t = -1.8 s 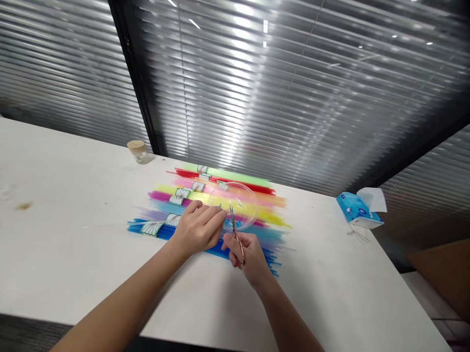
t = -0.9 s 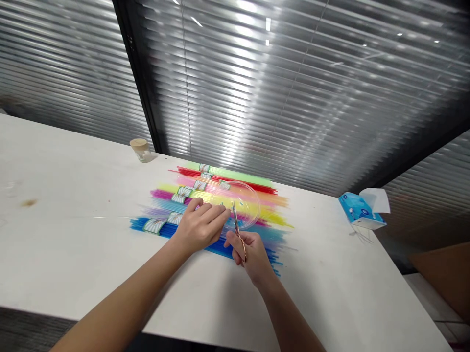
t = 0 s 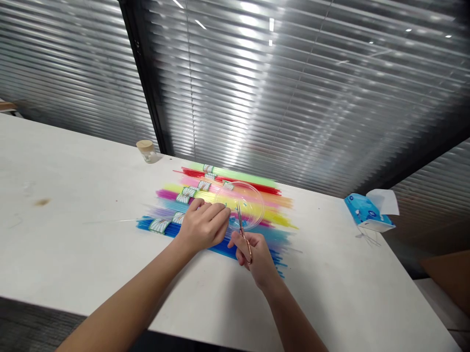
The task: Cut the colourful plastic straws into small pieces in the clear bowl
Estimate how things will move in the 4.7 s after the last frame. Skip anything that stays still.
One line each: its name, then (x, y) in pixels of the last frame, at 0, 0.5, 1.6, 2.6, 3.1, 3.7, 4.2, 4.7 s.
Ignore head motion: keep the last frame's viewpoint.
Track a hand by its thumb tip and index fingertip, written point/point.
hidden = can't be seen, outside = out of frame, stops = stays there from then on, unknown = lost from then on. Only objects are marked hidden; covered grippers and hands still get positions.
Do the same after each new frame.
thin translucent plastic straw: (154, 216) (158, 215) (158, 215) (161, 216) (162, 218) stops

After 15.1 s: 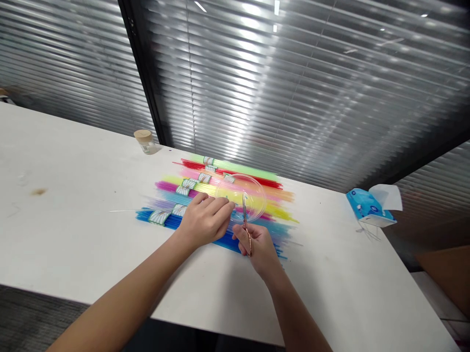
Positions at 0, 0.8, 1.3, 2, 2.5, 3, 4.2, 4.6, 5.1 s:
rose-gold scissors: (245, 224) (245, 225) (244, 226) (245, 225) (245, 225) (246, 222) (243, 226) (258, 222) (265, 220)
thin translucent plastic straw: (171, 207) (173, 210) (173, 209) (174, 209) (176, 209) (176, 207) (177, 207) (178, 207) (182, 209)
left hand: (228, 210)/(233, 208) (228, 211)/(234, 210) (229, 212)/(235, 211) (228, 212)/(235, 212) (230, 213)/(235, 212) (230, 213)/(236, 213) (232, 212)/(239, 209) (229, 214)/(236, 213) (238, 218)/(243, 219)
right hand: (232, 224)/(239, 244) (230, 227)/(240, 245) (230, 227)/(238, 244) (231, 225)/(236, 243) (235, 223)/(236, 243) (241, 220)/(234, 243) (222, 234)/(240, 244) (239, 224)/(244, 231) (246, 221)/(243, 224)

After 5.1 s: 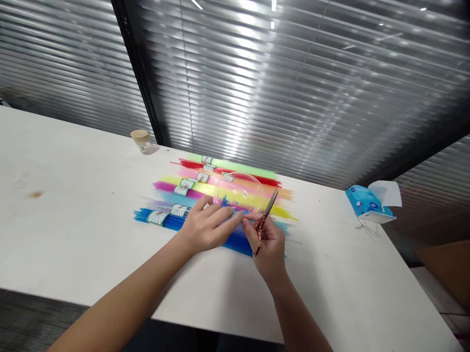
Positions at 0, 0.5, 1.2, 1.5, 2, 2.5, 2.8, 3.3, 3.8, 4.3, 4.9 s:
rose-gold scissors: (264, 219) (260, 218) (247, 225) stops
left hand: (237, 218)/(241, 218) (226, 206)/(232, 204) (224, 208)/(235, 207) (225, 209)/(236, 208) (227, 208)/(235, 207) (228, 208)/(234, 205) (228, 210)/(235, 206) (230, 212)/(238, 207) (230, 212)/(240, 207) (226, 207)/(233, 204) (227, 209)/(234, 206)
right hand: (244, 220)/(242, 223) (240, 222)/(244, 231) (230, 228)/(237, 240) (231, 228)/(237, 240) (232, 225)/(239, 242) (234, 222)/(236, 243) (231, 225)/(238, 245) (231, 225)/(240, 245) (231, 226)/(239, 245) (235, 220)/(240, 241) (233, 223)/(238, 245)

